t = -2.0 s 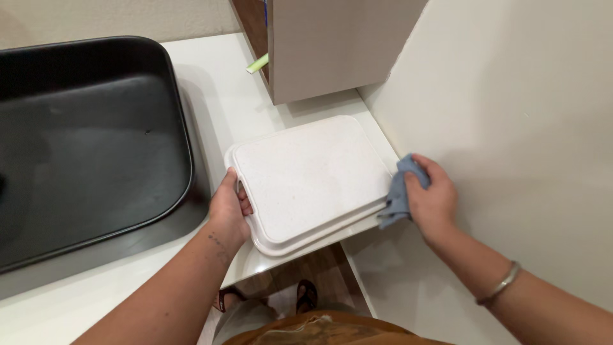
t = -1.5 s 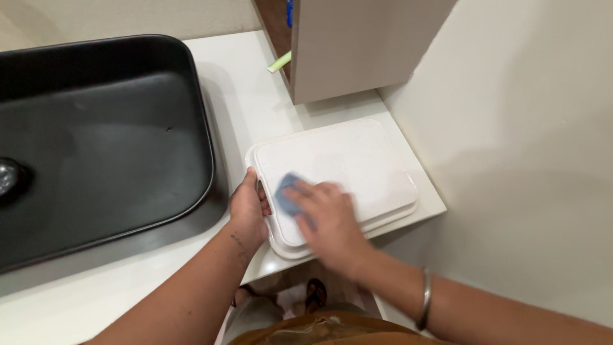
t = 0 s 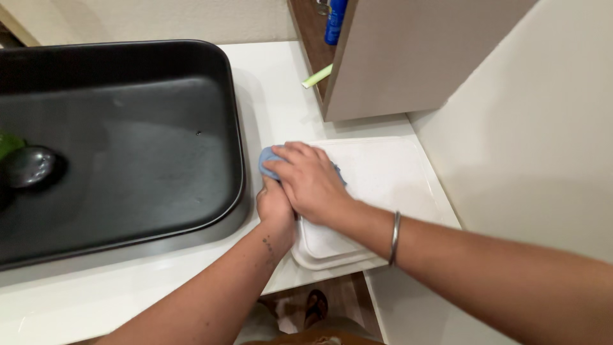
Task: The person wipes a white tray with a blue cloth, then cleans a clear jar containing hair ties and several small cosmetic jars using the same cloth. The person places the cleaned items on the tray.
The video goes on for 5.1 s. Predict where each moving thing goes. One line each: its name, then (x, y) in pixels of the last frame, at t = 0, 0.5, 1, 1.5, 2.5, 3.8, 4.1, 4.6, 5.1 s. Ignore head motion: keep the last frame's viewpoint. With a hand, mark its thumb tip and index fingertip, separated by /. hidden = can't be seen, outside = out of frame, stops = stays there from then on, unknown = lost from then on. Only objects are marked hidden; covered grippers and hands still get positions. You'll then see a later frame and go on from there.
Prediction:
white tray with blue flowers: (356, 199) (351, 197) (350, 192) (350, 182) (337, 185) (356, 192) (348, 193) (348, 198) (353, 199)
blue cloth: (273, 161) (337, 140) (400, 155) (427, 208) (407, 189) (299, 171) (399, 151) (311, 139) (276, 182)
left hand: (266, 172)/(292, 178) (274, 167)/(289, 183) (270, 165)/(285, 180) (270, 160)/(289, 175) (263, 167)/(282, 178) (270, 166)/(295, 175) (267, 166)/(295, 178) (261, 166)/(289, 179) (255, 163)/(288, 173)
right hand: (279, 176)/(267, 164) (340, 143)/(336, 135) (400, 132)/(399, 132) (434, 189)/(435, 187) (404, 177)/(397, 161) (312, 194)/(301, 175) (401, 143)/(397, 133) (315, 143)/(304, 141) (296, 187)/(274, 176)

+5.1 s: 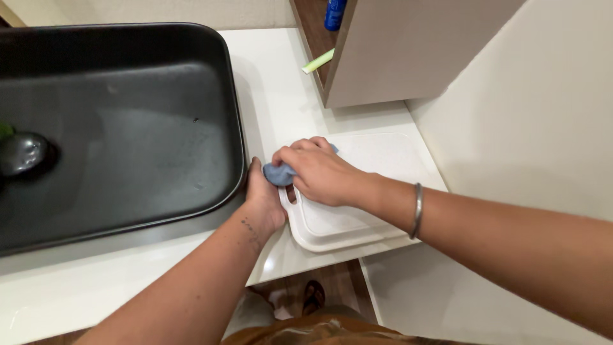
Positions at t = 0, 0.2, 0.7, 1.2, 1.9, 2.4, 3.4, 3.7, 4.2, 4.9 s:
white tray with blue flowers: (356, 190) (354, 184) (356, 181) (351, 181) (348, 182) (349, 186) (365, 197) (364, 195) (351, 193) (369, 174)
blue cloth: (279, 173) (286, 194) (298, 238) (368, 236) (402, 174) (337, 196) (348, 161) (397, 154) (408, 192) (433, 206)
left hand: (256, 155)/(290, 165) (266, 154)/(295, 165) (280, 159)/(285, 173) (279, 160)/(286, 175) (276, 164)/(284, 178) (274, 165)/(282, 178) (282, 160)/(301, 179) (273, 157)/(297, 177) (264, 156)/(287, 170) (285, 168)/(292, 161)
right hand: (299, 178)/(276, 167) (304, 201)/(282, 191) (318, 256)/(300, 248) (385, 247)/(369, 240) (392, 188)/(398, 163) (345, 200)/(336, 177) (336, 133)/(337, 131) (398, 130)/(396, 131) (425, 168)/(421, 173) (458, 172)/(442, 168)

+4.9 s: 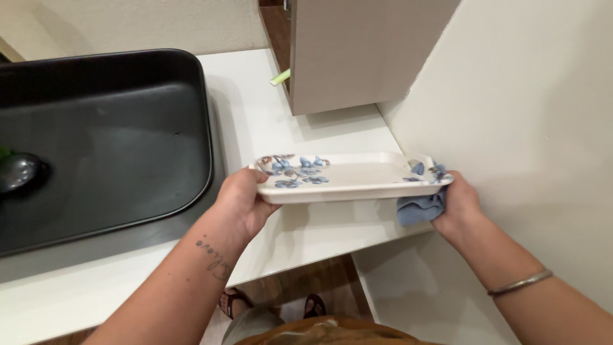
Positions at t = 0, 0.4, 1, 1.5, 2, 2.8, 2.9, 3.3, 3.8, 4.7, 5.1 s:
white tray with blue flowers: (350, 177) (324, 183) (347, 195) (340, 203) (295, 227) outside outside outside outside outside outside
blue cloth: (420, 208) (406, 174) (286, 193) (352, 163) (315, 178) outside outside outside outside outside outside
left hand: (262, 174)/(273, 168) (256, 196)/(259, 176) (264, 169)/(286, 193) (252, 180)/(264, 218) (182, 217)/(206, 260) outside outside unknown
right hand: (442, 173)/(427, 170) (412, 163)/(416, 153) (296, 213)/(283, 187) (348, 170)/(358, 145) (316, 182)/(312, 162) outside outside outside outside outside outside

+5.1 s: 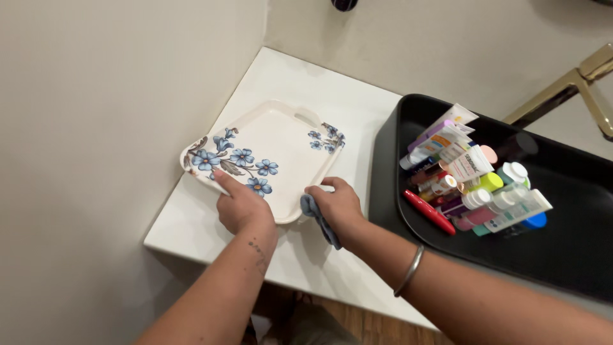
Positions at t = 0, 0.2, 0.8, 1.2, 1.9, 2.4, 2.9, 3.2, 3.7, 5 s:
white tray with blue flowers: (265, 160) (263, 152) (255, 142) (257, 137) (264, 134) stops
blue cloth: (318, 218) (317, 204) (310, 188) (327, 187) outside (545, 205) (566, 208) (574, 204) outside (567, 254)
clear jar: (520, 228) (520, 228) (520, 228) (520, 228) (520, 228) (520, 228) (520, 228) (520, 228) (520, 228) (526, 246)
small teal jar with white cap: (513, 174) (513, 174) (513, 174) (513, 174) (513, 174) (525, 187) (542, 185) (546, 188) stops
left hand: (216, 172)/(246, 187) (234, 168)/(251, 182) (240, 180)/(241, 182) (237, 174)/(239, 176) (343, 151)/(316, 149) (565, 182)/(553, 169) (539, 202)/(520, 177) (541, 214)/(520, 177) (577, 218)/(553, 177) (553, 245)/(552, 223)
right hand: (310, 189)/(323, 184) (310, 178)/(319, 172) (305, 167)/(307, 172) (329, 157)/(322, 161) (600, 214)/(600, 204) (535, 199)/(533, 188) (552, 191)/(551, 185) (564, 193)/(571, 175) outside/(605, 208) (560, 252)/(559, 220)

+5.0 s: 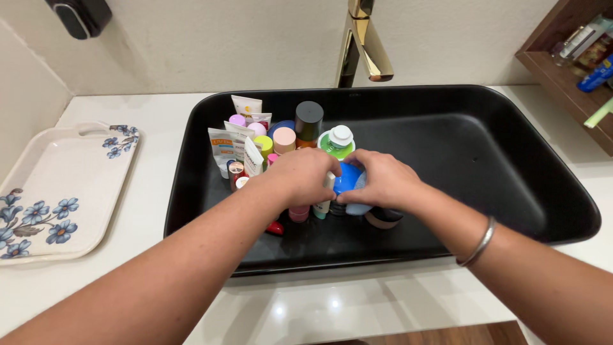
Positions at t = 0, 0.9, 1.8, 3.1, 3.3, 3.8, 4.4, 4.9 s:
blue cloth: (359, 199) (228, 151) (7, 182) outside outside (86, 278) (27, 296) (27, 296)
clear jar: (343, 201) (223, 156) (90, 198) (73, 142) (40, 137) (56, 159) (65, 202) (66, 206)
blue jar lid: (347, 178) (243, 133) (115, 207) (13, 137) outside (10, 126) (69, 190) (69, 192)
bunch of black hair ties: (340, 205) (203, 165) (40, 202) (30, 150) outside outside outside (3, 222)
left hand: (329, 200)/(334, 176) (187, 126)/(223, 135) (29, 162)/(69, 174) outside/(67, 147) outside/(42, 131) (11, 161)/(20, 138) (13, 233)/(61, 183) (19, 232)/(55, 186)
right hand: (344, 202)/(351, 167) (231, 122)/(243, 110) (8, 169)/(34, 155) (8, 164)/(23, 146) outside/(13, 133) (102, 197)/(110, 192) (18, 194)/(67, 178) (21, 192)/(71, 176)

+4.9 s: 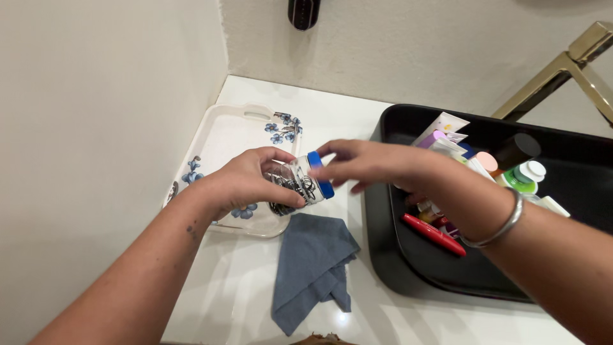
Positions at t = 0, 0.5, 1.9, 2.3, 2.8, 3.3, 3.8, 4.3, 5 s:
blue cloth: (313, 266) (313, 266) (330, 159) (308, 164) (347, 186) (323, 166) (339, 203) (380, 226) (374, 251)
clear jar: (290, 184) (253, 175) (328, 148) (319, 169) (326, 175) (309, 190) (340, 163) (328, 161) (335, 147)
blue jar lid: (321, 174) (329, 186) (333, 192) stops
bunch of black hair ties: (284, 192) hidden hidden hidden (255, 153) stops
left hand: (298, 205)/(293, 164) (254, 196)/(249, 154) (339, 115)/(337, 107) (345, 108)/(339, 149) (337, 133)/(336, 147) (320, 138)/(334, 161) (342, 125)/(332, 134) (328, 190)/(317, 146) (346, 196)/(304, 152)
right hand: (314, 169)/(317, 159) (324, 208)/(333, 170) (337, 150)/(323, 141) (324, 187)/(312, 171) (362, 176)/(346, 178) (356, 207)/(331, 174) (342, 185)/(329, 190) (390, 196)/(374, 196) (382, 224)/(374, 217)

